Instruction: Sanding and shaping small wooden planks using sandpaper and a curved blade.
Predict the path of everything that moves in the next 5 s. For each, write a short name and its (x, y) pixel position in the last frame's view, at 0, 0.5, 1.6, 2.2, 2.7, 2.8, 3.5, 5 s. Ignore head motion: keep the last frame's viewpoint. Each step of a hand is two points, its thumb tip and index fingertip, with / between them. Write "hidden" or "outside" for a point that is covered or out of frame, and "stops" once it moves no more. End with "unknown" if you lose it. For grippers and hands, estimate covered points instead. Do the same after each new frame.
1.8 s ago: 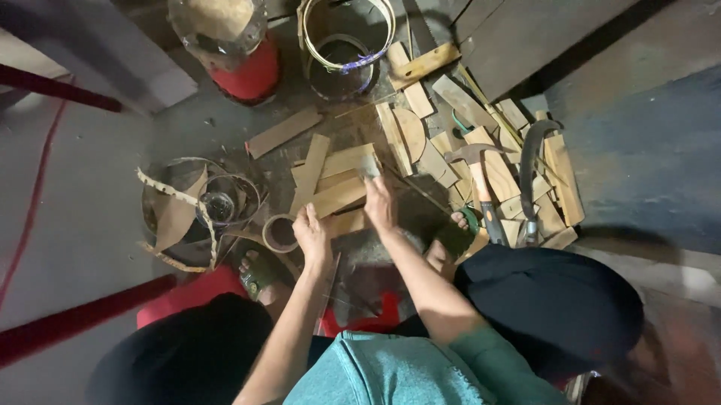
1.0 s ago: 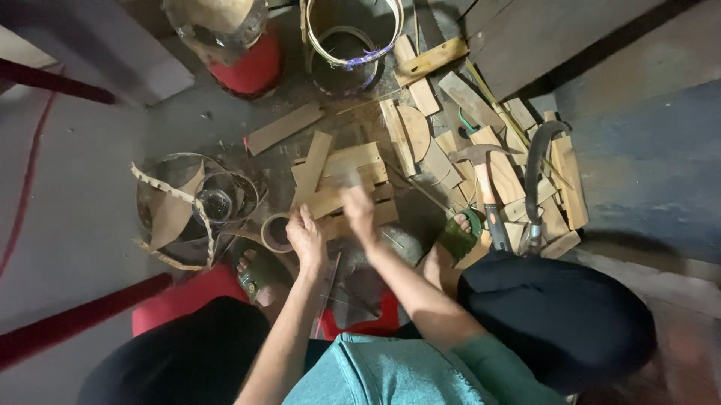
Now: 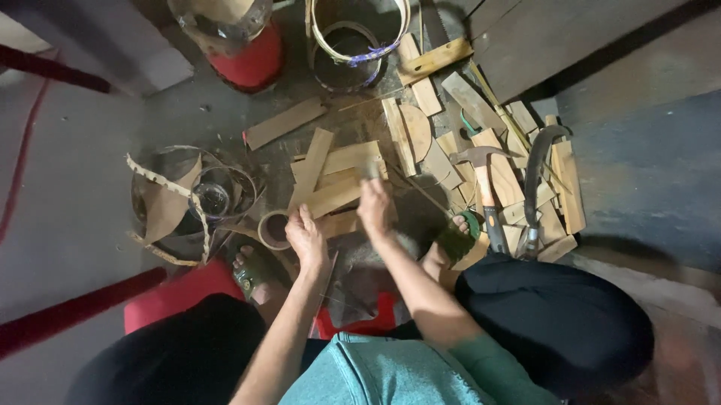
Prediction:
small pale wooden plank: (336, 195) (340, 192) (330, 195) (335, 188) (331, 194) (339, 186) (330, 173) (344, 210)
piece of sandpaper: (370, 170) (309, 186) (333, 183) (312, 184) (371, 165) (395, 150) (374, 157) (369, 171)
left hand: (301, 206)/(313, 217) (300, 205)/(310, 204) (295, 206)/(309, 214) (295, 200)/(306, 206) (300, 212)/(308, 210) (292, 201)/(302, 200) (365, 215)/(363, 207) (338, 218)/(338, 206)
right hand: (357, 201)/(358, 179) (319, 213)/(311, 208) (337, 204)/(334, 205) (321, 210)/(321, 204) (363, 186)/(358, 179) (395, 173)/(393, 165) (370, 175)/(375, 168) (365, 191)/(358, 184)

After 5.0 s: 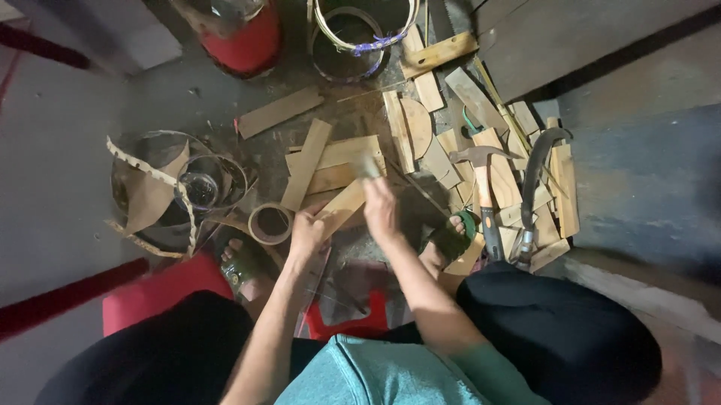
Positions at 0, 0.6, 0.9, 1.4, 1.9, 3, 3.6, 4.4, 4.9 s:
small pale wooden plank: (340, 207) (344, 197) (345, 199) (346, 209) (355, 185) (384, 193) (362, 185) (347, 200) (343, 201)
piece of sandpaper: (367, 166) (333, 179) (337, 180) (374, 167) (486, 118) (494, 176) (487, 172) (383, 179) (370, 176)
left hand: (334, 215)/(334, 202) (331, 210)/(334, 200) (325, 210)/(338, 216) (334, 211)/(339, 228) (339, 212)/(338, 193) (385, 256)/(353, 192) (364, 230)/(361, 208) (311, 203)/(317, 207) (317, 203)/(322, 208)
right hand: (363, 188)/(355, 180) (340, 206)/(335, 196) (342, 207)/(335, 200) (372, 188)/(367, 178) (492, 101)/(486, 104) (509, 167)/(505, 160) (504, 169)/(502, 163) (385, 192)/(381, 180) (372, 197)/(366, 187)

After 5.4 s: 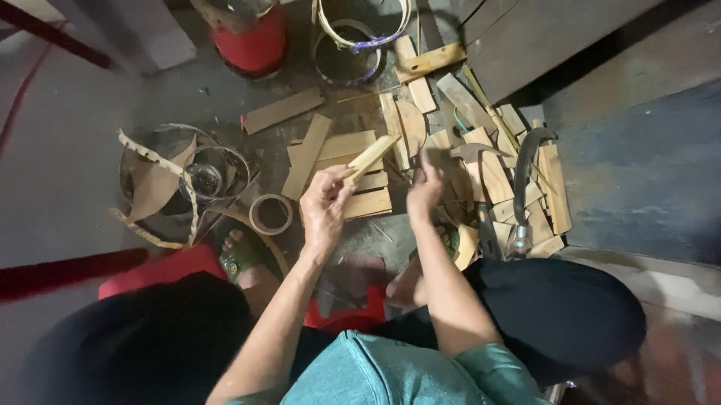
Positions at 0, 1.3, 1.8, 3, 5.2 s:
small pale wooden plank: (370, 158) (336, 169) (335, 167) (361, 176) (384, 156)
curved hooked blade with long handle: (519, 207) (519, 207) (519, 207) (519, 207) (626, 365)
left hand: (354, 185)/(351, 169) (330, 160)/(319, 151) (306, 160)/(308, 140) (378, 198)/(357, 146) (394, 171)/(378, 139)
right hand: (419, 173)/(421, 152) (361, 197)/(368, 206) (358, 207)/(379, 214) (353, 205)/(359, 210) (716, 309)/(719, 288)

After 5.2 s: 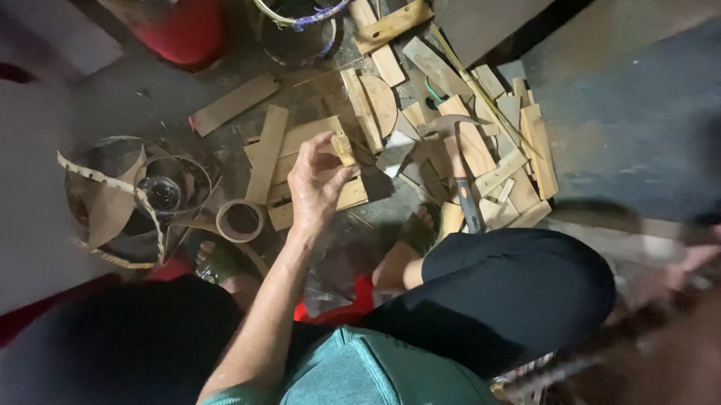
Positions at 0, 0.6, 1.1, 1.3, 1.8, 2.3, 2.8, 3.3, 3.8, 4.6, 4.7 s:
small pale wooden plank: (342, 152) (357, 190) (360, 190) (356, 190) (354, 188) (354, 188) (353, 184) (344, 151) (339, 140) stops
curved hooked blade with long handle: (614, 335) (440, 238) (400, 219) (391, 226) (390, 228) (387, 228) (384, 223) (377, 201) (374, 185) stops
left hand: (356, 167)/(332, 134) (366, 204)/(346, 174) (367, 204)/(348, 176) (365, 204)/(347, 173) (362, 202)/(345, 173) (360, 204)/(345, 172) (357, 204)/(344, 173) (351, 168)/(336, 136) (346, 158)/(331, 122) stops
right hand: (704, 269)/(707, 246) (423, 247)/(411, 270) (388, 213)/(384, 226) (385, 205)/(381, 254) (379, 207)/(379, 255) (377, 209)/(377, 255) (375, 209)/(375, 257) (368, 172)/(366, 224) (360, 157)/(359, 206) stops

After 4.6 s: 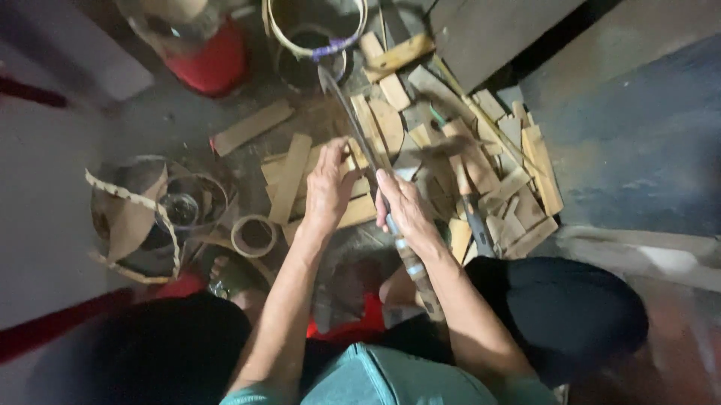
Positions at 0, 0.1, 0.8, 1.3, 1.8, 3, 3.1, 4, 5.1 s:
curved hooked blade with long handle: (384, 200) (383, 203) (384, 204) (385, 206) (398, 205) (387, 202) stops
left hand: (362, 178)/(350, 144) (363, 179)/(350, 145) (363, 180)/(350, 147) (364, 182)/(350, 148) (339, 161)/(325, 133) (364, 175)/(348, 142) stops
right hand: (376, 174)/(376, 217) (376, 174)/(377, 217) (376, 174)/(376, 218) (377, 175)/(376, 217) (393, 171)/(387, 212) (378, 170)/(376, 216) (379, 171)/(376, 216) (379, 172)/(377, 214) (378, 176)/(368, 188)

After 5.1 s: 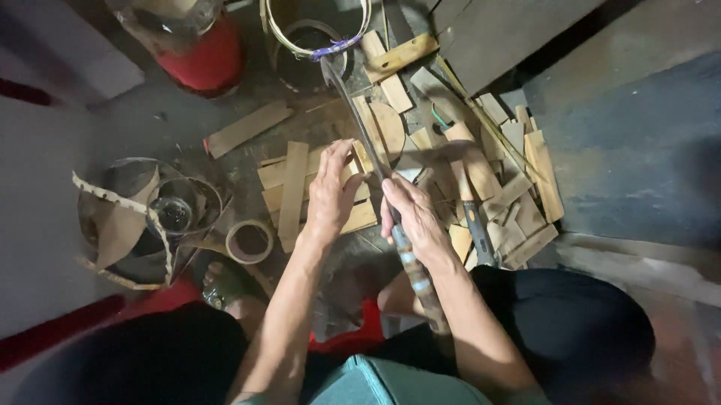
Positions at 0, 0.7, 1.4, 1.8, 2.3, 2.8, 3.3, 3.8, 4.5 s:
small pale wooden plank: (359, 159) (357, 151) (356, 161) (353, 147) (354, 152) (356, 158) (353, 169) (357, 171) (332, 171)
curved hooked blade with long handle: (391, 205) (386, 197) (389, 207) (386, 196) (385, 200) (388, 202) (398, 208) (396, 211) (365, 222)
left hand: (365, 172)/(352, 136) (362, 174)/(349, 138) (359, 176)/(350, 139) (358, 175)/(345, 141) (356, 177)/(342, 144) (367, 178)/(346, 141) (345, 167)/(334, 182) (344, 169)/(345, 171) (335, 189)/(319, 152)
right hand: (381, 176)/(370, 189) (381, 177)/(374, 206) (380, 172)/(379, 214) (375, 172)/(372, 204) (375, 180)/(367, 208) (364, 197)/(367, 201) (377, 200)/(382, 213) (372, 199)/(384, 229) (357, 198)/(358, 250)

